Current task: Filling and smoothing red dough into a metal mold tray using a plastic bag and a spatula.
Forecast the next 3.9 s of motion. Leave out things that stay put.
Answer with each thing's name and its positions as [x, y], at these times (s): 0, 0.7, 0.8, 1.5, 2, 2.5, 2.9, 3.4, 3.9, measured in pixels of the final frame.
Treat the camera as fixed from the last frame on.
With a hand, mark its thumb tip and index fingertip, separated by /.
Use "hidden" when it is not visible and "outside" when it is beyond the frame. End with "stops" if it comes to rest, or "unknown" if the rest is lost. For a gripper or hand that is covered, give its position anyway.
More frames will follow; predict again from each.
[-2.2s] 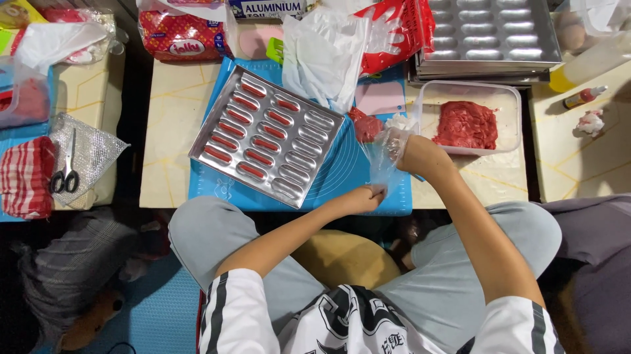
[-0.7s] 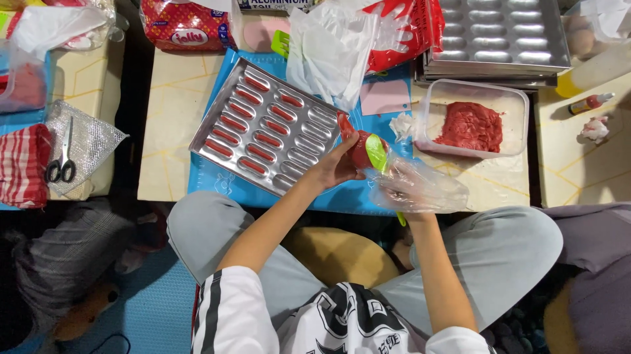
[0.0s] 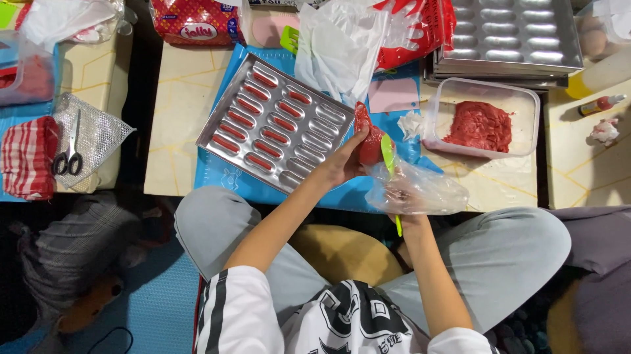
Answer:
plastic piping bag of red dough: [377, 159] [374, 149] [372, 150] [396, 138] [396, 138] [391, 145] [385, 144] [382, 143] [383, 140]
green spatula: [392, 179] [392, 200] [393, 203] [389, 201] [389, 203] [391, 178] [387, 169] [386, 163] [386, 154]
left hand: [365, 121]/[379, 141] [356, 114]/[366, 129] [367, 125]/[364, 128] [380, 160]/[383, 159] [374, 165]/[367, 166] [392, 179]/[390, 189] [399, 194]/[393, 204] [393, 205]/[397, 214] [402, 206]/[403, 214]
right hand: [386, 184]/[383, 167] [392, 202]/[400, 213] [393, 205]/[391, 205] [390, 196]/[384, 180] [388, 196]/[378, 188] [394, 184]/[392, 192] [403, 177]/[400, 166] [396, 179]/[397, 162] [421, 175]/[419, 162]

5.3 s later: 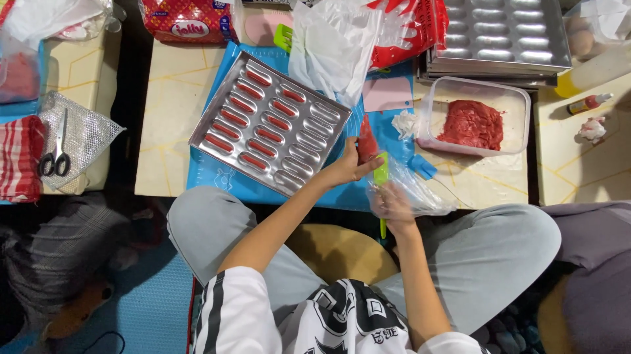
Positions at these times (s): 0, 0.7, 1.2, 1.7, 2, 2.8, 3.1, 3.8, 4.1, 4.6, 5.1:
plastic piping bag of red dough: [377, 160] [380, 162] [376, 161] [374, 162] [374, 162] [375, 161] [383, 158] [376, 167] [358, 144] [350, 144] [362, 165]
green spatula: [382, 189] [381, 182] [373, 177] [375, 178] [377, 174] [383, 168] [387, 167] [385, 183] [397, 177] [415, 157] [411, 171]
left hand: [377, 159]/[363, 144] [379, 183]/[374, 164] [389, 230]/[379, 194] [385, 202]/[393, 196] [393, 212]/[375, 220] [396, 219]/[402, 223] [398, 221]/[390, 225] [373, 159]/[382, 153] [345, 124]/[357, 125] [358, 155]/[356, 125] [358, 176]/[360, 167]
right hand: [395, 184]/[377, 184] [382, 189]/[383, 178] [379, 208]/[386, 180] [387, 189]/[392, 174] [384, 197]/[392, 175] [381, 181]/[396, 163] [392, 182]/[402, 170] [409, 182]/[414, 175] [416, 183]/[420, 179] [415, 182]/[421, 172] [345, 167]/[359, 126]

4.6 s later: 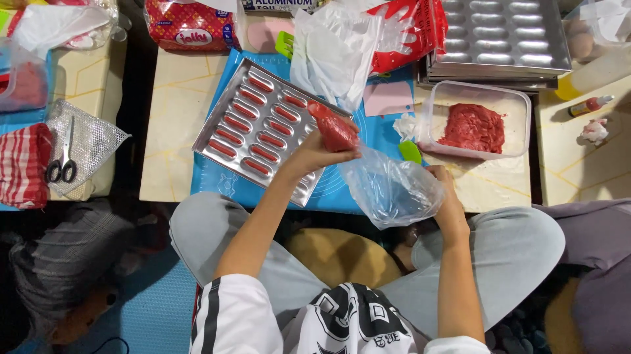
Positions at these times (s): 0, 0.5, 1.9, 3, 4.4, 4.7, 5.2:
metal mold tray with red dough strips: [272, 132] [272, 132] [272, 132] [269, 137] [269, 127] [265, 115] [299, 109]
plastic piping bag of red dough: [352, 148] [364, 170] [360, 169] [372, 175] [388, 191] [387, 180] [382, 184]
green spatula: [417, 162] [428, 180] stops
left hand: [359, 159]/[358, 130] [360, 181]/[362, 171] [364, 180]/[363, 177] [265, 109]/[257, 95] [195, 117]/[190, 115] [191, 97]/[176, 93] [229, 89]/[237, 87]
right hand: [417, 187]/[423, 176] [347, 172]/[360, 131] [350, 139]/[349, 150] [359, 153]/[357, 142] [366, 188]/[366, 179] [365, 175]/[363, 162] [357, 170]/[355, 155]

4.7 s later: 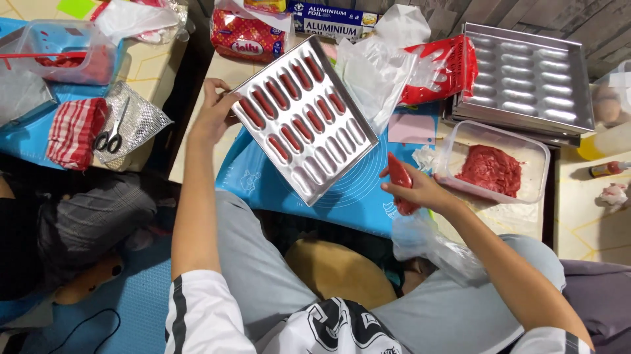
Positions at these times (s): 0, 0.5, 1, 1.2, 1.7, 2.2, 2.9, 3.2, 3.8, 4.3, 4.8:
metal mold tray with red dough strips: [301, 120] [335, 120] [355, 119] [377, 118] [370, 56] [369, 77] [373, 80] stops
plastic piping bag of red dough: [405, 200] [400, 204] [425, 200] [460, 190] [453, 170] [430, 176] [419, 177] stops
left hand: [240, 93]/[228, 88] [274, 92]/[281, 91] [344, 187]/[344, 170] [352, 180]/[356, 165] [358, 146]/[359, 135] [372, 158]/[361, 152] [373, 157]/[364, 144] [373, 155]/[363, 143] [373, 155]/[363, 143] [375, 158]/[365, 140] [368, 163]/[363, 147]
right hand: [385, 191]/[384, 179] [378, 186]/[378, 172] [407, 181]/[403, 171] [440, 176]/[429, 164] [423, 163]/[432, 154] [400, 166]/[418, 160] [393, 167]/[408, 162] [393, 167]/[406, 162] [396, 169]/[404, 164] [397, 169]/[405, 166] [401, 170]/[406, 168]

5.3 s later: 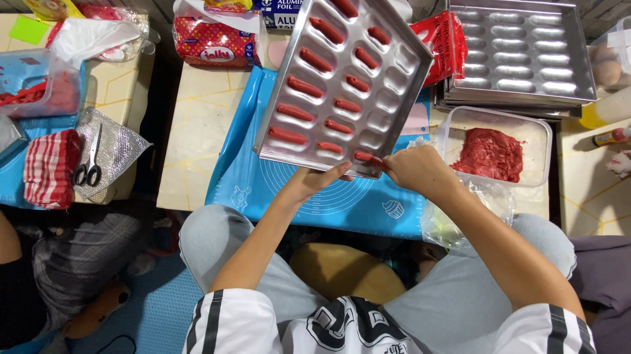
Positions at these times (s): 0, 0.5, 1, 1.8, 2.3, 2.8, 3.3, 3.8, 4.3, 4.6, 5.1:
metal mold tray with red dough strips: [343, 84] [334, 81] [330, 80] [346, 87] [347, 88] [346, 88] [345, 88] [344, 87] [343, 86] [346, 87] [352, 90]
plastic piping bag of red dough: [406, 175] [410, 174] [420, 174] [413, 178] [412, 177] [414, 177] stops
left hand: [350, 164]/[349, 157] [344, 158]/[335, 150] [343, 155]/[337, 146] [353, 162]/[346, 151] [352, 164]/[347, 145] [346, 165]/[340, 150] [351, 162]/[343, 145] [350, 162]/[342, 143] [346, 163]/[342, 146] [349, 165]/[345, 150] [350, 167]/[349, 156]
right hand: [390, 168]/[393, 165] [389, 165]/[398, 164] [394, 149]/[404, 146] [376, 151]/[396, 150] [376, 153]/[394, 150] [378, 154]/[394, 151] [379, 153]/[394, 152] [381, 152]/[394, 153] [384, 152]/[395, 154] [386, 154]/[397, 158] [385, 157]/[392, 156]

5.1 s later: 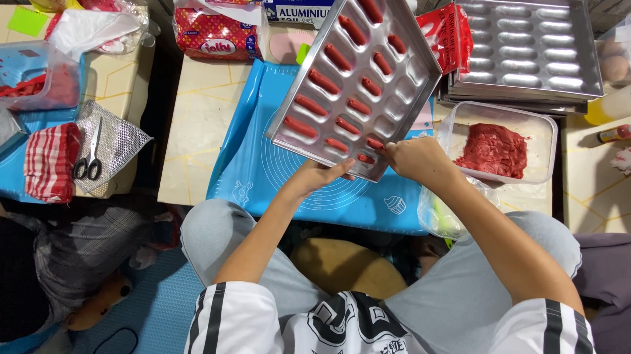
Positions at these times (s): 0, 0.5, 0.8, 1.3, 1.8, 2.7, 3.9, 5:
metal mold tray with red dough strips: [357, 85] [346, 82] [343, 81] [351, 85] [352, 85] [344, 80] [293, 55] [317, 69]
plastic piping bag of red dough: [422, 177] [423, 177] [425, 176] [423, 176] [425, 176] [429, 174] [400, 163] [443, 136]
left hand: [355, 163]/[353, 152] [350, 153]/[348, 149] [345, 154]/[345, 146] [353, 161]/[347, 154] [356, 157]/[346, 156] [349, 154]/[345, 144] [309, 123]/[306, 115] [324, 140]/[325, 130]
right hand: [389, 154]/[396, 153] [389, 155]/[400, 141] [399, 146]/[395, 137] [396, 148]/[393, 142] [401, 151]/[407, 153] [404, 145]/[413, 150] [390, 169]/[394, 144] [438, 103]/[432, 127]

